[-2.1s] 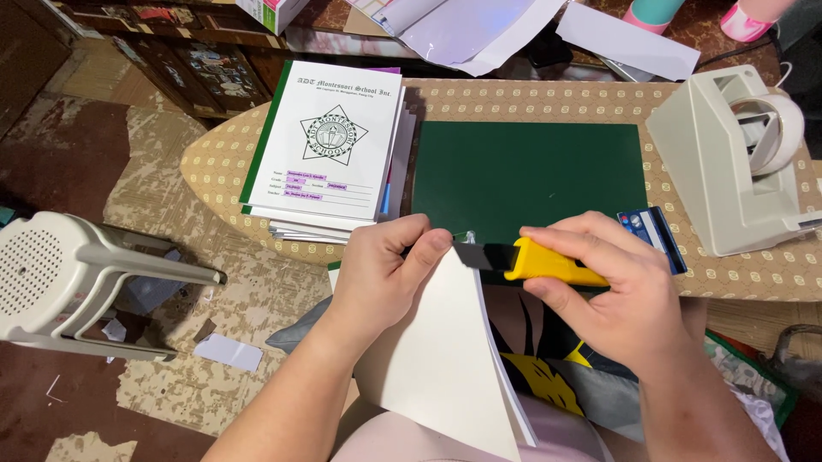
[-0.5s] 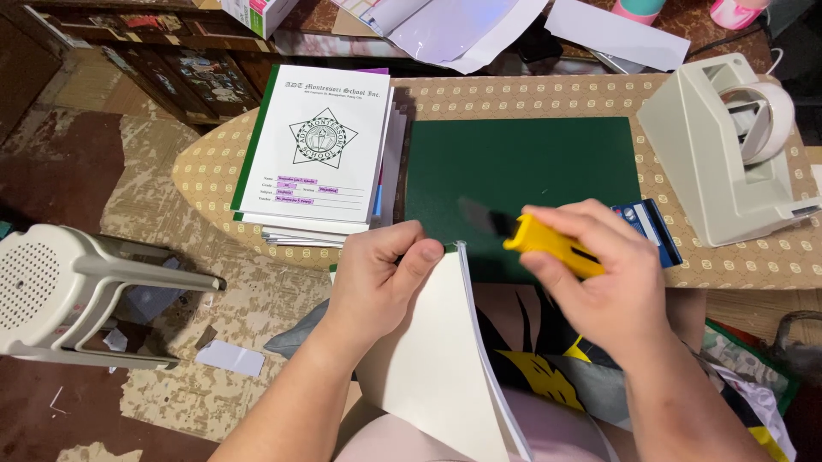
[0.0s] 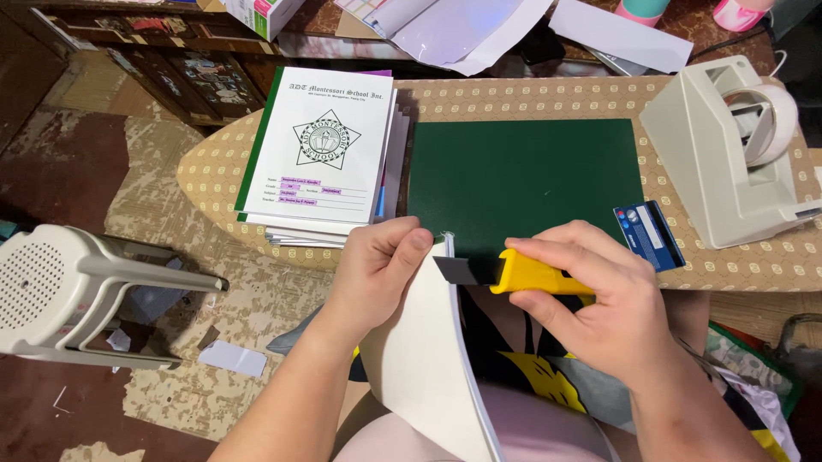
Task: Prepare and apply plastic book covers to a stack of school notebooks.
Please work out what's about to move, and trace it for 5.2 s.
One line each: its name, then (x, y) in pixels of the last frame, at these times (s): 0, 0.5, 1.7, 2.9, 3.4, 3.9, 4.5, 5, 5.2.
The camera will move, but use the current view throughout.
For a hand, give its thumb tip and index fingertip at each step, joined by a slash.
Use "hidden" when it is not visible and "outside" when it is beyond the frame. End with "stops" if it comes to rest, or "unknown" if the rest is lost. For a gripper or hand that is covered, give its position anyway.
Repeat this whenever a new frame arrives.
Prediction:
yellow utility knife: (532, 275) (529, 273) (529, 271) (534, 274) (533, 269) (573, 231) (593, 244) (540, 260) (554, 238)
white notebook with green spine: (421, 353) (424, 357) (428, 355) (421, 354) (420, 355) (426, 354) (417, 333) (404, 334) (416, 338)
left hand: (428, 231)/(402, 267) (436, 238)/(406, 268) (439, 239)/(414, 269) (429, 242)/(408, 271) (431, 242)/(402, 273) (434, 245)/(405, 274) (483, 282)/(418, 282) (489, 274)/(427, 283) (489, 280)/(429, 284)
right hand: (512, 295)/(517, 241) (509, 292)/(510, 240) (504, 288)/(509, 239) (513, 294)/(516, 243) (511, 290)/(516, 237) (550, 243)/(551, 203) (521, 275)/(530, 253) (494, 257)/(504, 253) (512, 247)/(516, 246)

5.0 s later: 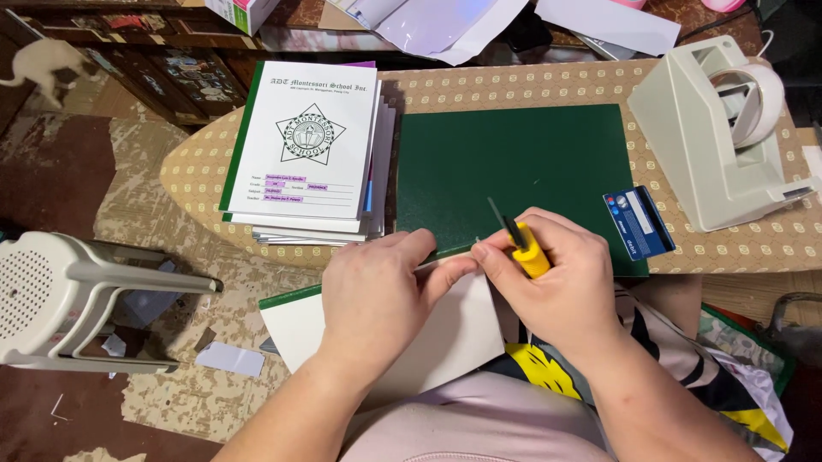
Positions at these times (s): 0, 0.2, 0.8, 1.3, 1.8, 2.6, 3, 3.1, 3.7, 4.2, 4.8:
yellow utility knife: (527, 250) (541, 228) (530, 243) (523, 239) (555, 230) (510, 271) (508, 268) (508, 267) (511, 266) (534, 242) (517, 236)
white notebook with green spine: (392, 331) (404, 334) (411, 338) (416, 338) (410, 335) (392, 343) (393, 346) (395, 346) (396, 349) (398, 348) (410, 349)
left hand: (476, 267)/(414, 278) (476, 273)/(416, 280) (477, 280)/(413, 286) (467, 273)/(411, 283) (417, 233)/(402, 266) (406, 242)/(387, 277) (409, 248)/(387, 279) (410, 248)/(387, 278) (417, 255)/(398, 283) (427, 252)/(400, 281) (450, 245)/(433, 278)
right hand: (481, 250)/(491, 245) (499, 239)/(503, 237) (485, 251)/(495, 252) (479, 248)/(482, 246) (514, 236)/(516, 239) (480, 300)/(488, 241) (478, 295)/(487, 237) (479, 294)/(487, 236) (482, 291)/(490, 234) (504, 261)/(506, 219) (476, 253)/(474, 245)

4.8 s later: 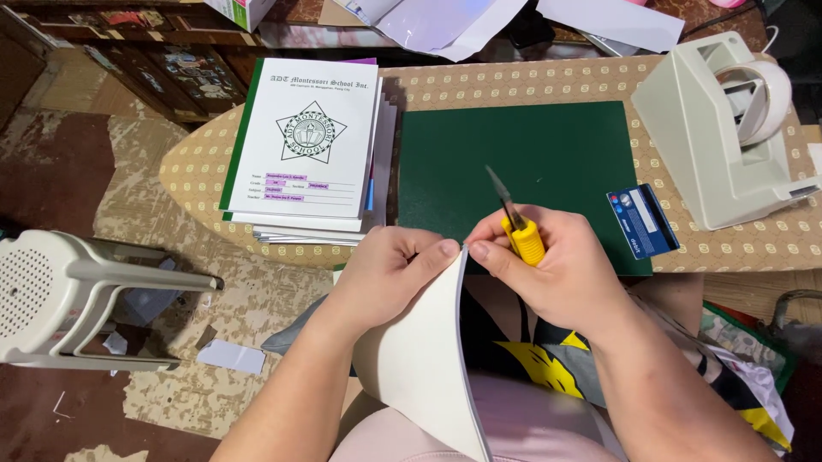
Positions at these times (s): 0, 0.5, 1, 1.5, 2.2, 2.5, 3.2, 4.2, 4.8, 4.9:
yellow utility knife: (521, 235) (547, 237) (519, 267) (509, 274) (536, 248) (514, 254) (503, 259) (680, 255) (631, 199) (661, 206)
white notebook with green spine: (414, 349) (412, 334) (388, 350) (383, 352) (394, 351) (404, 351) (406, 338) (514, 162) (523, 133) (523, 133)
left hand: (454, 245)/(437, 277) (453, 238)/(426, 259) (422, 252)/(408, 286) (425, 255)/(409, 292) (435, 254)/(418, 292) (449, 251)/(423, 287) (455, 245)/(432, 270) (473, 128)/(461, 101) (627, 250)/(619, 222) (618, 263)/(604, 243)
right hand: (479, 252)/(477, 244) (498, 240)/(505, 239) (504, 277)/(503, 243) (482, 301)/(485, 250) (486, 263)/(485, 243) (471, 259)/(473, 254) (485, 272)/(496, 257) (704, 220)/(671, 207) (626, 208)/(583, 208) (658, 209)/(613, 211)

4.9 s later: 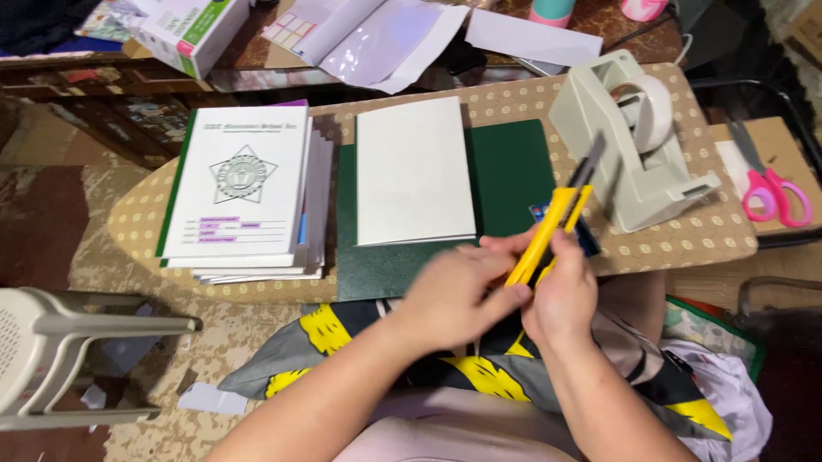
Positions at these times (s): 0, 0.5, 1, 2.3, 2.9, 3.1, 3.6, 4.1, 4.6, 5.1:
yellow utility knife: (555, 228) (799, 178) (710, 154) (695, 174) stops
white notebook with green spine: (414, 172) (424, 204) (417, 211) (395, 195) (395, 195) (395, 195) (395, 195) hidden hidden hidden
stack of school notebooks: (239, 190) (239, 190) (239, 190) (251, 195) (263, 189) (262, 190) (201, 198) (363, 199) (363, 202) (336, 229)
left hand: (515, 287)/(506, 267) (464, 307)/(435, 218) (401, 301)/(417, 247) (200, 193)/(184, 190) (222, 183)/(242, 197) (220, 191)/(248, 199) (139, 220)/(184, 215) (316, 191)/(316, 190) (311, 196)/(319, 198) (275, 228)/(302, 224)
right hand: (556, 231)/(517, 235) (785, 200)/(803, 168) (710, 168)/(732, 158) (461, 219)/(469, 180) (361, 228)/(345, 196) (363, 224)/(347, 194) (376, 216)/(370, 198) (476, 173)/(470, 181) (425, 169)/(410, 165) (364, 196)/(383, 175)

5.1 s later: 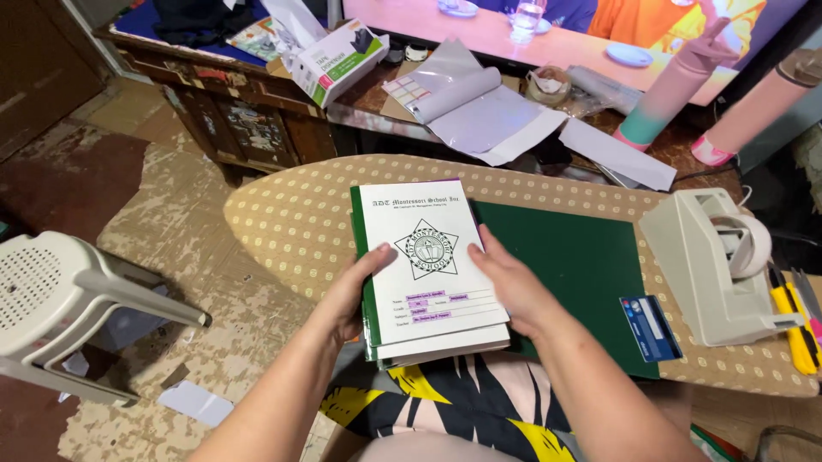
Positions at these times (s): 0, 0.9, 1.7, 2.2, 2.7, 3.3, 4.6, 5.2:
stack of school notebooks: (430, 267) (367, 205) (372, 202) (358, 208) (356, 234) (361, 273) (358, 239) (357, 235)
left hand: (385, 251)/(393, 253) (328, 247)/(292, 164) (346, 258)/(325, 213) (328, 197)/(326, 229) (331, 300)/(296, 234) (349, 333)/(259, 226) (346, 305)/(242, 216) (347, 300)/(244, 213)
right hand: (474, 246)/(479, 231) (399, 247)/(398, 204) (389, 247)/(401, 199) (384, 193)/(395, 210) (390, 293)/(397, 240) (406, 297)/(393, 268) (434, 192)/(441, 181) (426, 180)/(442, 165)

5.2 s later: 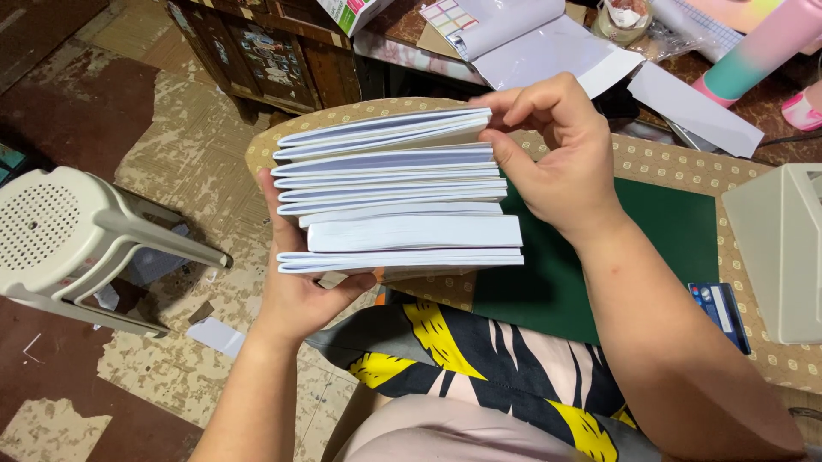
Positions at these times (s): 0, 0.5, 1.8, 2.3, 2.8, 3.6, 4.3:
left hand: (379, 275)/(260, 169) (374, 277)/(256, 168) (365, 275)/(258, 167) (372, 279)/(258, 169) (374, 283)/(261, 171) (362, 284)/(279, 176) (357, 287)/(323, 193)
right hand: (485, 137)/(510, 118) (481, 151)/(502, 127) (482, 151)/(497, 127) (492, 109)/(468, 125) (483, 112)/(463, 119) (495, 115)/(463, 114) (473, 97)/(456, 112)

